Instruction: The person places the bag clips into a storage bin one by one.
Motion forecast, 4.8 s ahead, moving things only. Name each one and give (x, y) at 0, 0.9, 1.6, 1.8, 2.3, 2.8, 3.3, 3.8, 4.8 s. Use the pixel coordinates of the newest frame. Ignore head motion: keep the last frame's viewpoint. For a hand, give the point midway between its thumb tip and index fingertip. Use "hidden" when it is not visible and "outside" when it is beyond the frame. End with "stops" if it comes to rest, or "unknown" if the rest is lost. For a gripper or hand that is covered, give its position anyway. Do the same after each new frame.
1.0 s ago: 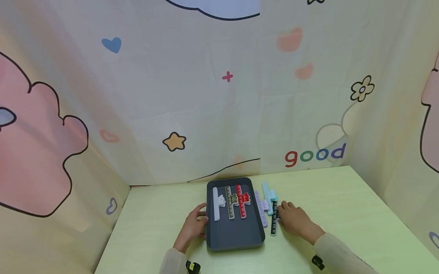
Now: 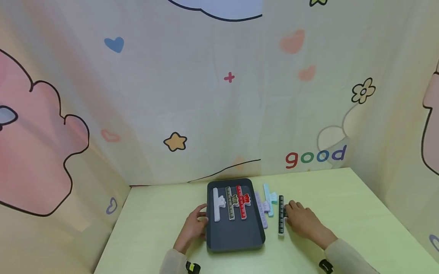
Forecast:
black bag clip: (281, 215) (256, 198) (243, 197) (239, 197) (232, 199) (225, 204) (219, 212) (216, 221) (216, 226)
right hand: (284, 210) (260, 194) (248, 191) (244, 191) (238, 193) (231, 197) (224, 205) (221, 212) (221, 218)

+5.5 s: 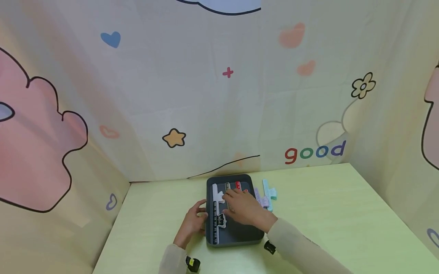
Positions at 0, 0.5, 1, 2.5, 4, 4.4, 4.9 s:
right hand: (225, 200) (236, 190) (251, 180) (270, 190) (273, 190) (274, 188) (273, 184)

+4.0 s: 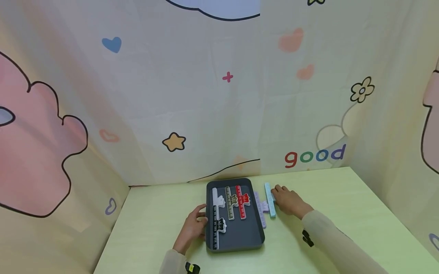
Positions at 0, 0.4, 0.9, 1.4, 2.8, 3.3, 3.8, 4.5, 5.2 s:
light blue bag clip: (270, 199) (272, 198) (270, 192) (262, 191) (237, 205) (231, 212) (232, 219) (231, 222) (228, 224)
right hand: (273, 194) (274, 192) (273, 188) (265, 186) (242, 198) (236, 203) (236, 209) (235, 213) (237, 205)

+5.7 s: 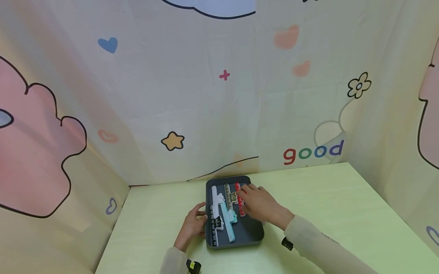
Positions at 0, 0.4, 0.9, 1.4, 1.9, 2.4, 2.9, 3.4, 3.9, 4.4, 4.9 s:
lavender bag clip: (260, 207) (260, 207) (260, 207) (260, 207) (260, 207) (260, 207) (259, 205) (259, 206) (261, 202) (261, 199) (260, 194)
right hand: (241, 197) (248, 191) (259, 189) (262, 193) (262, 197) (261, 200) (260, 201) (261, 200) (264, 196) (265, 193) (263, 189)

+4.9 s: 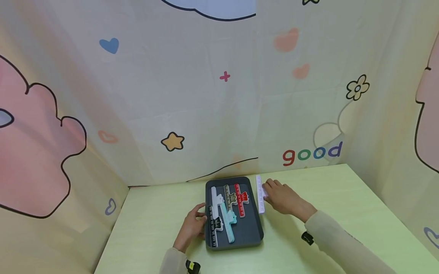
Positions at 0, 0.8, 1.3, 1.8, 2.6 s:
lavender bag clip: (261, 194) (250, 198) (245, 205) (242, 214) (241, 221)
right hand: (263, 190) (254, 193) (248, 198) (244, 205) (242, 211)

